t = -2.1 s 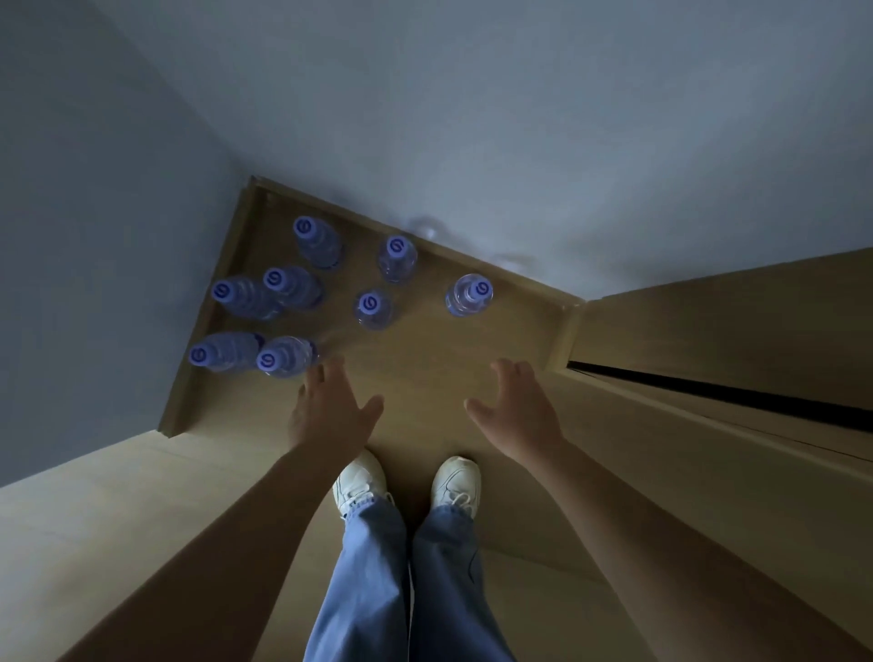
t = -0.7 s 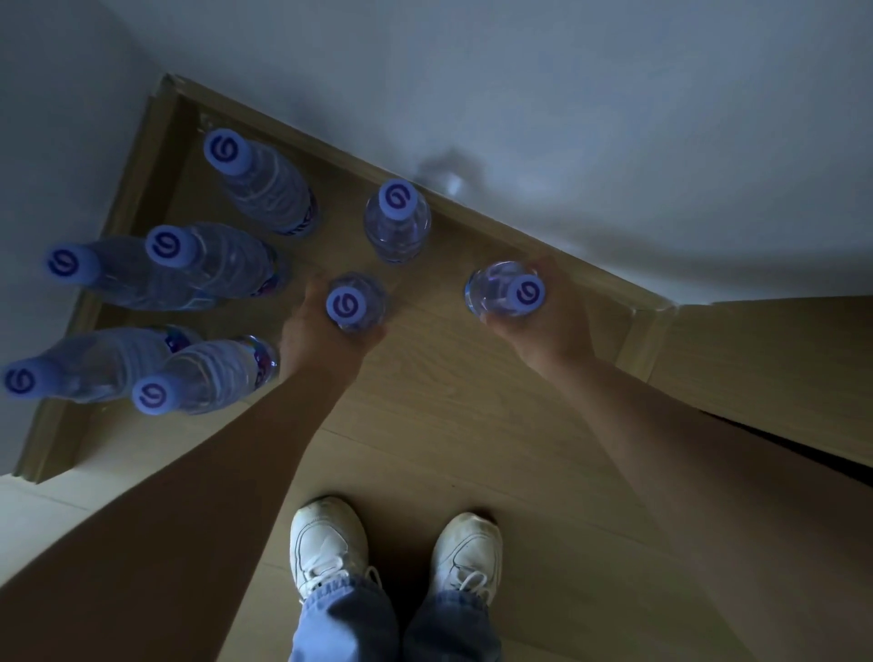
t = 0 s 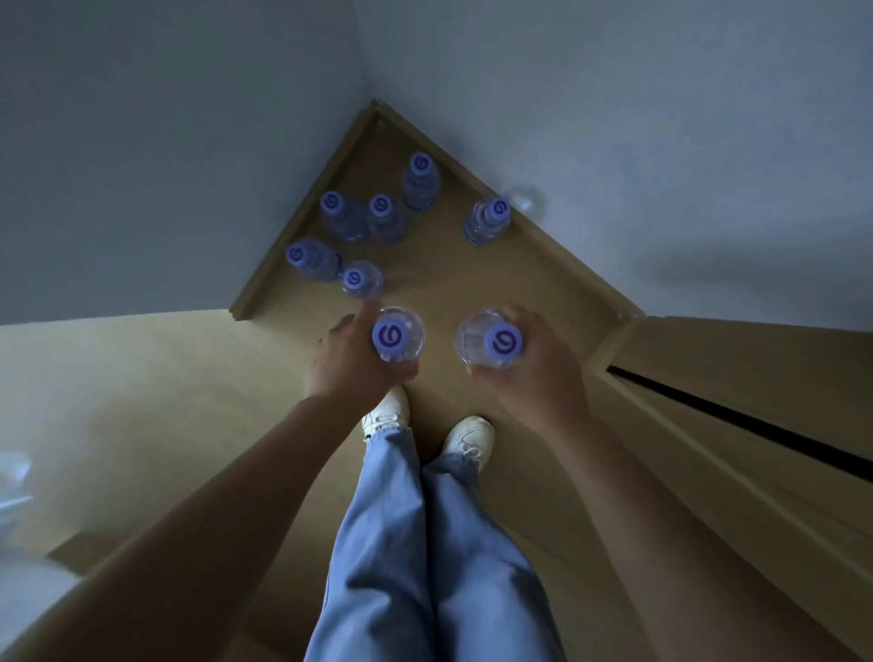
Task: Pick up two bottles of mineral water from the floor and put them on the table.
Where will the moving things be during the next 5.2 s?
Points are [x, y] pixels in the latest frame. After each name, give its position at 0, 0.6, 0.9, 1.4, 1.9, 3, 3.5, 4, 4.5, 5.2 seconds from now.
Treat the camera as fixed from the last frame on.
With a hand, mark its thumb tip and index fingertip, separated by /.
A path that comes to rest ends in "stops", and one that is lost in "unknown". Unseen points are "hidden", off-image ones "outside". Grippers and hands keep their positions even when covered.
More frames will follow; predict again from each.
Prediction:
clear water bottle with blue cap: [488, 340] [99, 543] hidden hidden hidden hidden hidden hidden hidden hidden
right hand: [469, 366]/[490, 308] outside unknown

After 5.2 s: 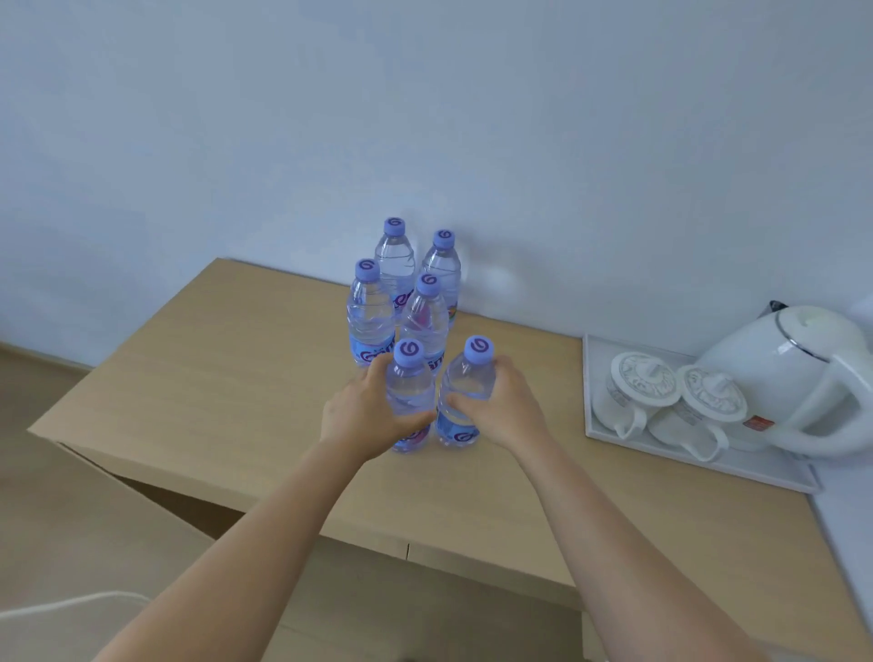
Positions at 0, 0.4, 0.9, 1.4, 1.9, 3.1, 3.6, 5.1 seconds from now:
left hand: [433, 408]/[397, 366] [434, 464]/[401, 432] outside outside outside outside outside outside
right hand: [444, 394]/[479, 368] [495, 464]/[511, 439] outside outside outside outside outside outside

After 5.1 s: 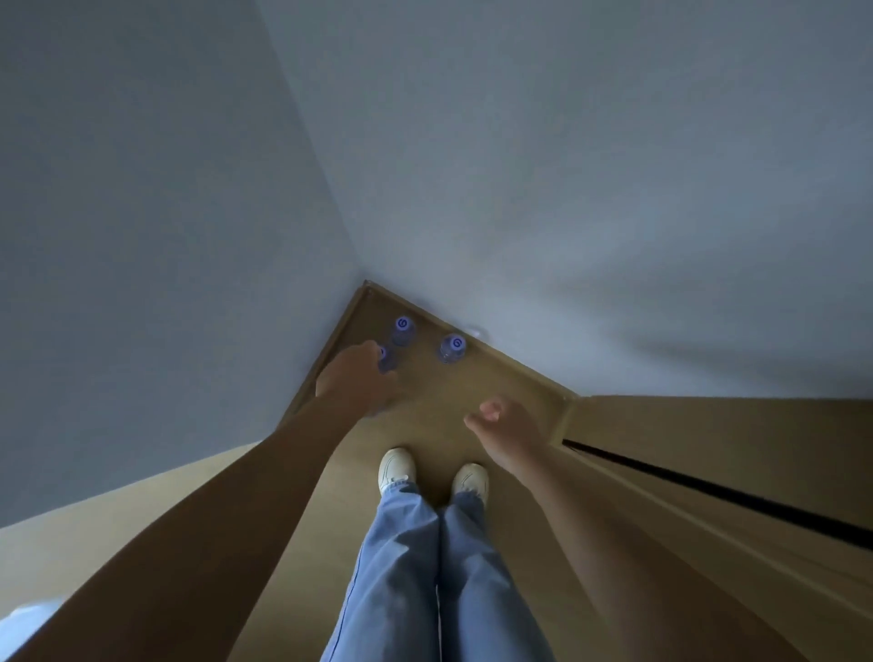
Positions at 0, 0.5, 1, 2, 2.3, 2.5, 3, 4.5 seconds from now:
clear water bottle with blue cap: [402, 330] [402, 330] [402, 330] [419, 328] [420, 347] [397, 382] outside hidden
clear water bottle with blue cap: [453, 347] [453, 347] [453, 347] [457, 352] [470, 366] [469, 395] [287, 592] hidden
left hand: [388, 368]/[377, 353] [406, 346]/[392, 327] [413, 339]/[399, 307] [427, 342]/[420, 318] [431, 362]/[421, 328] [418, 398]/[392, 352] outside unknown
right hand: [467, 409]/[479, 400] [459, 374]/[471, 364] [450, 363]/[466, 336] [447, 361]/[455, 347] [457, 381]/[464, 354] [451, 418]/[459, 369] outside/[242, 524] unknown

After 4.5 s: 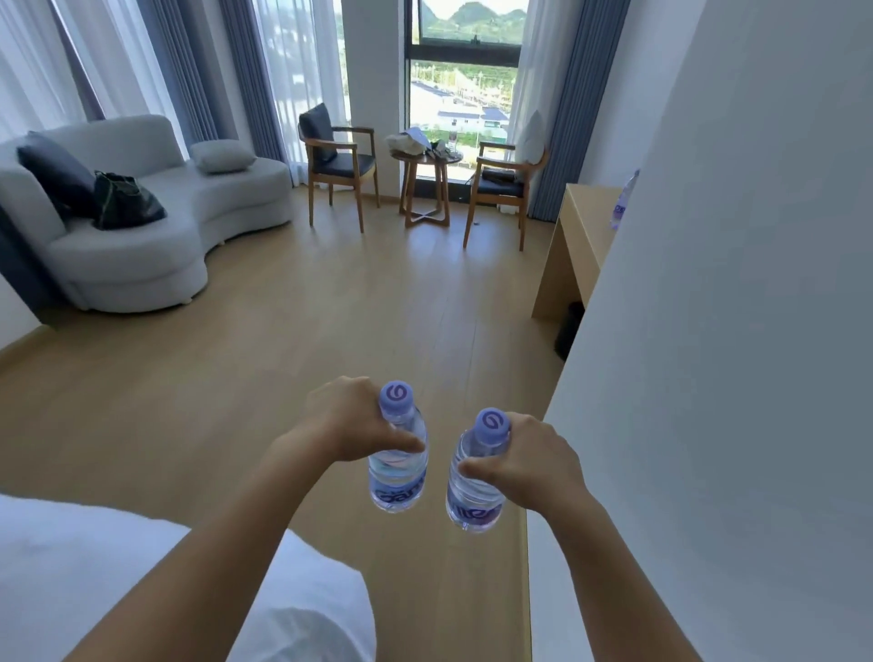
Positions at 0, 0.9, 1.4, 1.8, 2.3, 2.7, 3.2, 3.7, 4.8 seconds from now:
clear water bottle with blue cap: [397, 449] [438, 230] [490, 198] [534, 181] [579, 162] [604, 166] [614, 164] stops
clear water bottle with blue cap: [479, 471] [468, 246] [513, 205] [552, 185] [590, 170] [611, 175] [621, 179] [628, 181] [625, 173]
left hand: [421, 439]/[365, 427] [451, 238]/[425, 224] [499, 206]/[482, 196] [543, 184]/[528, 187] [587, 172]/[578, 167] [611, 178]/[605, 175] [623, 175]/[616, 172] [630, 178]/[626, 177] [616, 205]/[612, 204]
right hand: [459, 457]/[479, 447] [463, 245]/[475, 247] [509, 208]/[520, 208] [549, 187]/[559, 188] [588, 175]/[598, 174] [613, 178]/[618, 180] [622, 178]/[629, 184] [630, 178]/[645, 184] [607, 211]/[618, 219]

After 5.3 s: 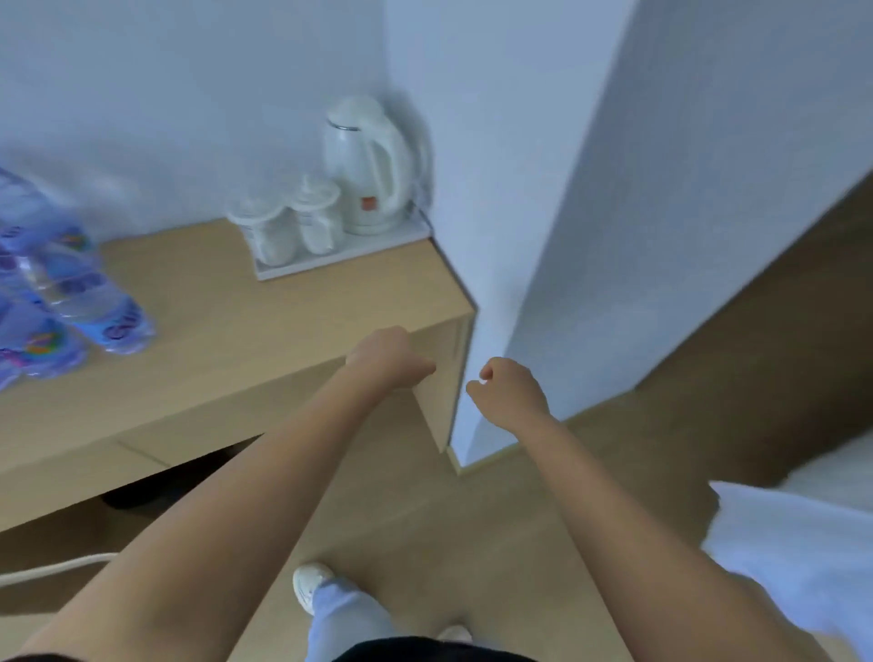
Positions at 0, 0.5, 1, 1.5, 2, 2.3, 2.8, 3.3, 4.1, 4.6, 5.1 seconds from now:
left hand: [431, 361]/[405, 364] [665, 399]/[640, 391] [782, 343]/[759, 338] [838, 295]/[819, 299] [845, 252]/[832, 257] [822, 222]/[821, 225] [764, 197]/[771, 194] [744, 207]/[734, 219] [669, 299]/[652, 311] [653, 318]/[630, 324] [646, 320]/[621, 324]
right hand: [477, 384]/[482, 389] [702, 430]/[710, 438] [830, 376]/[823, 382] outside outside [848, 224]/[845, 230] [798, 192]/[790, 196] [748, 185]/[732, 188] [661, 281]/[642, 278] [629, 301]/[605, 292] [622, 313]/[597, 306]

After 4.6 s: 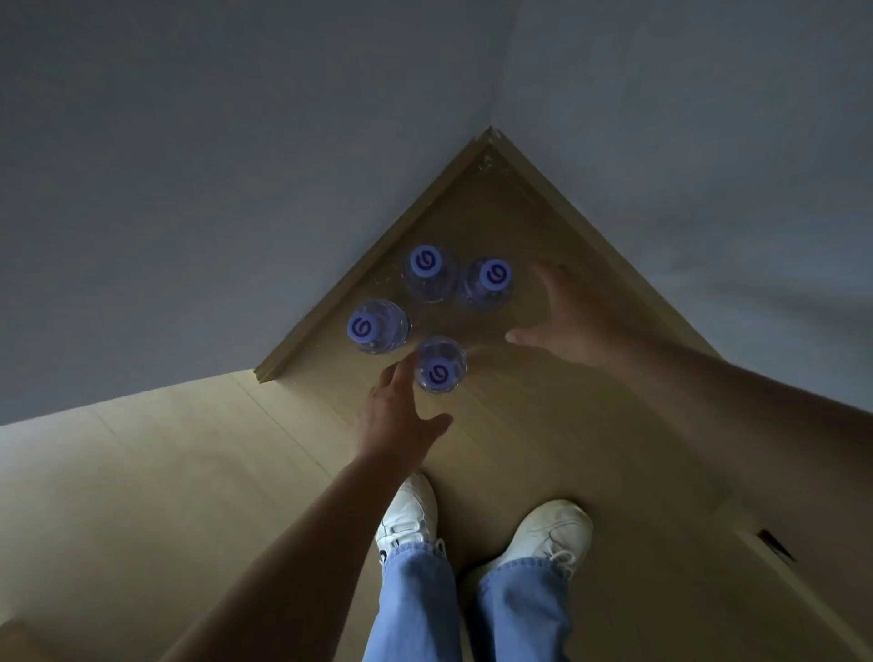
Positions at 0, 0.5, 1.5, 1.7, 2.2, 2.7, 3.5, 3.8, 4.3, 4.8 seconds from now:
clear water bottle with blue cap: [439, 366] [445, 366] [354, 594] outside hidden hidden hidden hidden hidden hidden
clear water bottle with blue cap: [487, 281] [487, 281] [519, 609] hidden hidden hidden hidden hidden hidden hidden
left hand: [452, 413]/[414, 344] [464, 400]/[436, 328] [426, 638]/[348, 528] outside unknown
right hand: [503, 331]/[533, 252] [465, 321]/[487, 249] outside/[490, 448] unknown

